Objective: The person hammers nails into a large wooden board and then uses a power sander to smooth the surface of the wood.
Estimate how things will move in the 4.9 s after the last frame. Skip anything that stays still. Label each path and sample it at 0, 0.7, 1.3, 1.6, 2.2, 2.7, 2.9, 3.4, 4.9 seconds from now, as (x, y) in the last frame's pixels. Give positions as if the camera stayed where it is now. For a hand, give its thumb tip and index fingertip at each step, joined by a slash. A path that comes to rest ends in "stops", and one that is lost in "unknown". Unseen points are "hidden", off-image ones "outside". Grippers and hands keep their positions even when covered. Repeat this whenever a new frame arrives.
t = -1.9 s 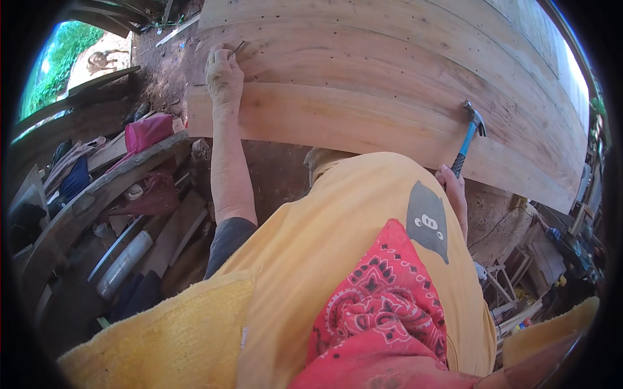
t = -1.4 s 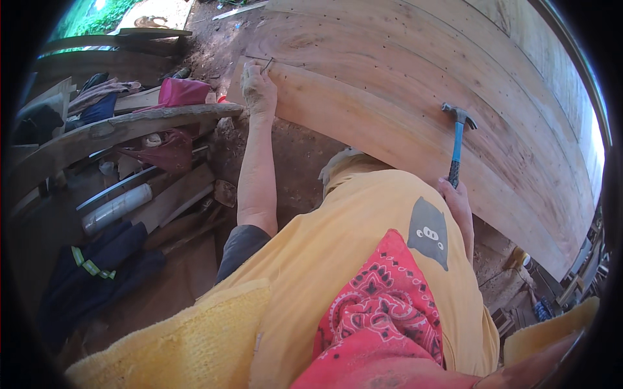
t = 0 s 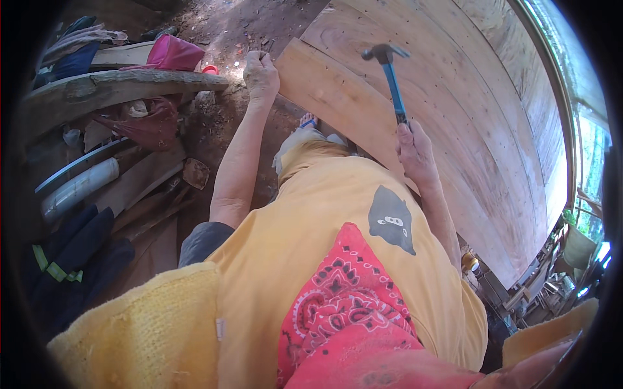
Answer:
claw hammer with blue handle: (394, 92) (379, 68) (363, 76) (366, 80) (441, 107) (440, 123) (439, 122) (436, 118) (431, 116)
thin metal nail punch: (292, 50) (276, 50) (277, 54) (277, 57) (361, 37) (392, 8) (397, 1) outside (403, 1)
left hand: (266, 54)/(263, 55) (271, 56)/(269, 56) (271, 62)/(271, 62) (273, 63)/(272, 63) (350, 35)/(351, 31) (382, 6)/(385, 2) outside outside outside
right hand: (401, 124)/(400, 137) (390, 92)/(397, 105) (379, 97)/(388, 108) (379, 99)/(388, 111) (441, 118)/(431, 132) (427, 132)/(428, 148) (425, 132)/(428, 149) (422, 130)/(426, 146) (417, 129)/(423, 143)

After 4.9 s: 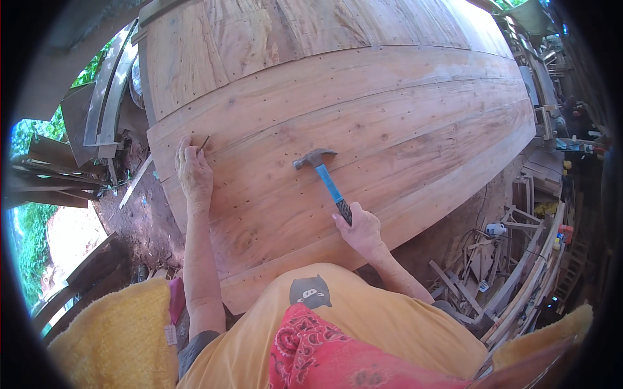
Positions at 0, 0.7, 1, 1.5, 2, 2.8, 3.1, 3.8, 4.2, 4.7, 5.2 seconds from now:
claw hammer with blue handle: (332, 189) (325, 191) (325, 191) (325, 191) (325, 190) (325, 185) (325, 185) (324, 183) (323, 180) (335, 188) (425, 157)
thin metal nail punch: (203, 144) (196, 147) (196, 146) (195, 147) (196, 146) (199, 142) (199, 141) (198, 139) (198, 135) (193, 140) (183, 166)
left hand: (199, 151)/(197, 150) (192, 155)/(191, 154) (192, 156)/(191, 155) (191, 155)/(190, 154) (191, 153)/(190, 153) (194, 150)/(192, 148) (193, 150)/(192, 148) (193, 147)/(191, 145) (194, 142)/(191, 141) (189, 148)/(186, 145) (183, 172)/(176, 171)
right hand: (335, 217)/(350, 216) (331, 221)/(347, 222) (332, 221)/(347, 221) (331, 221)/(346, 221) (331, 219)/(346, 219) (331, 214)/(346, 215) (330, 215)/(346, 215) (329, 212)/(344, 212) (328, 209)/(344, 208) (345, 215)/(353, 213) (431, 179)/(437, 178)

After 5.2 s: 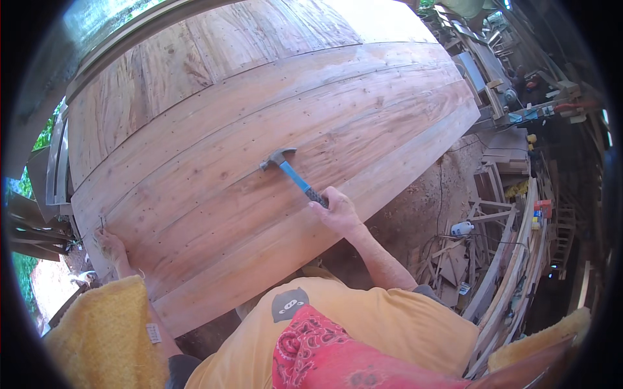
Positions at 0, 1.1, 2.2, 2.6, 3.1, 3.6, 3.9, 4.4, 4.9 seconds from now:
claw hammer with blue handle: (300, 182) (321, 177) (330, 165) (330, 161) (329, 155) (326, 155) (325, 157) (323, 160) (315, 165)
thin metal nail punch: (102, 224) (101, 238) (135, 205) (157, 191) (158, 185) stops
left hand: (102, 229)/(99, 228) (101, 243)/(98, 243) (135, 213)/(131, 213) (157, 199)/(153, 197) (158, 193)/(152, 192) (158, 194)/(152, 191) (158, 196)/(152, 192) (156, 194)/(151, 193) (157, 190)/(152, 190)
right hand: (311, 205)/(323, 202) (332, 191)/(344, 182) (337, 180)/(350, 176) (338, 177)/(352, 175) (337, 171)/(353, 171) (335, 171)/(350, 170) (334, 173)/(348, 170) (332, 174)/(346, 170) (327, 182)/(339, 175)

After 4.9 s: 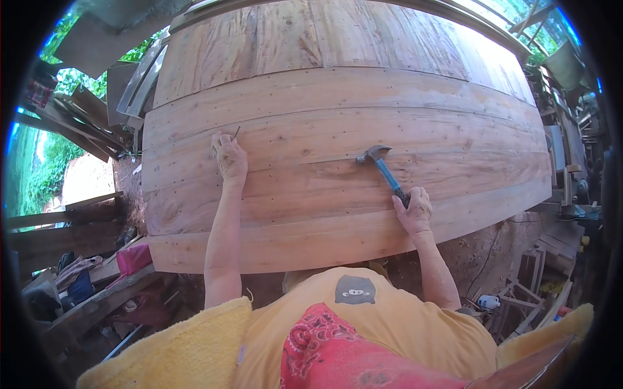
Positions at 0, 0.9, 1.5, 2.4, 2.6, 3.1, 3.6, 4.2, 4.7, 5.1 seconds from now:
claw hammer with blue handle: (390, 179) (462, 157) (461, 159) (458, 158) (458, 157) (458, 156) (459, 153) (457, 151) stops
thin metal nail punch: (237, 133) (250, 127) (239, 134) (227, 137) (226, 136) (229, 134) (234, 130) (234, 127) (277, 109) (366, 106)
left hand: (235, 139)/(231, 137) (249, 133)/(245, 132) (238, 138)/(230, 132) (226, 142)/(223, 142) (224, 141)/(220, 139) (228, 139)/(222, 135) (233, 135)/(228, 135) (233, 132)/(227, 130) (276, 115)/(271, 115) (362, 113)/(360, 111)
right hand: (395, 199)/(408, 197) (465, 172)/(474, 173) (465, 175)/(475, 174) (463, 175)/(473, 174) (462, 174)/(472, 173) (463, 173)/(473, 173) (463, 172)/(473, 172) (461, 169)/(471, 169) (459, 168)/(468, 168) (460, 177)/(465, 170)

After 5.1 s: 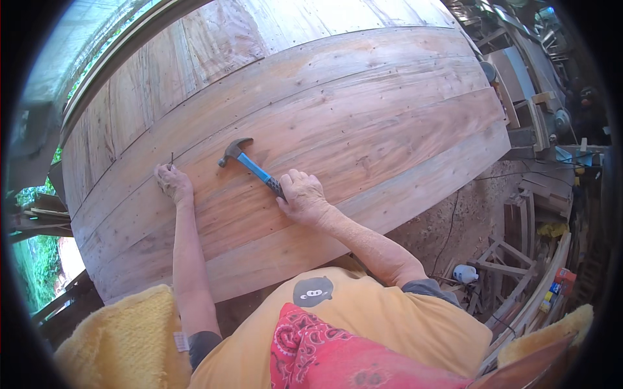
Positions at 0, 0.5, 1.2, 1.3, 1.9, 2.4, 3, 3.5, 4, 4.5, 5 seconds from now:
thin metal nail punch: (171, 159) (164, 169) (160, 176) (159, 175) (160, 168) (165, 153) (266, 80) (331, 72) (325, 81) (318, 82) (329, 74)
orange power disc sander: (494, 83) (494, 83) (494, 83) (494, 83) (494, 83) (494, 83) (494, 83) (494, 83) (486, 88) (514, 105) (505, 132)
left hand: (170, 167)/(166, 168) (165, 175)/(159, 176) (161, 180)/(157, 181) (160, 180)/(156, 180) (160, 172)/(157, 172) (159, 159)/(156, 160) (256, 85)/(252, 84) (329, 75)/(321, 75) (330, 82)/(322, 77) (322, 81)/(314, 77) (332, 76)/(320, 71)
right hand: (280, 199)/(286, 187) (266, 180)/(267, 170) (264, 176)/(266, 168) (264, 176)/(265, 168) (268, 165)/(271, 153) (392, 175)/(411, 164) (458, 165)/(475, 160) (498, 112)/(507, 109) (479, 98)/(488, 93) (506, 112)/(502, 109) (495, 144)/(490, 141)

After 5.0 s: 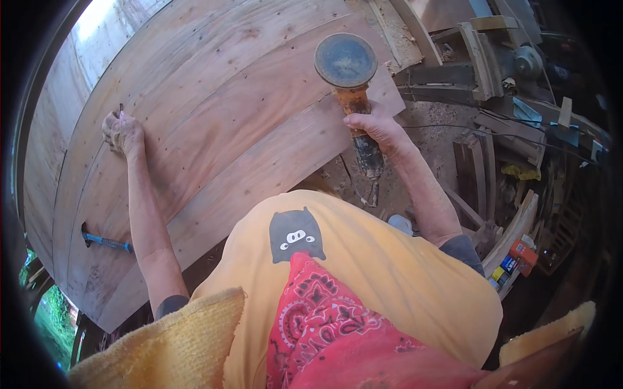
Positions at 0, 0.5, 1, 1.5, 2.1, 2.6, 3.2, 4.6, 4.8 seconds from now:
thin metal nail punch: (122, 109) (128, 102) (134, 106) (118, 120) stops
orange power disc sander: (354, 103) (215, 134) (229, 139) stops
left hand: (122, 113)/(113, 113) (136, 98)/(125, 97) (139, 99)/(128, 93) (230, 141)/(208, 106) (218, 137)/(199, 105) (217, 129)/(193, 98) (235, 146)/(216, 115) (235, 148)/(217, 117) (231, 142)/(209, 108)
right hand: (346, 119)/(345, 110) (219, 140)/(233, 138) (234, 147)/(264, 137) (234, 153)/(258, 141) (230, 159)/(255, 143) (232, 159)/(255, 144) (237, 158)/(255, 142) (237, 152)/(258, 143) (233, 155)/(257, 142)

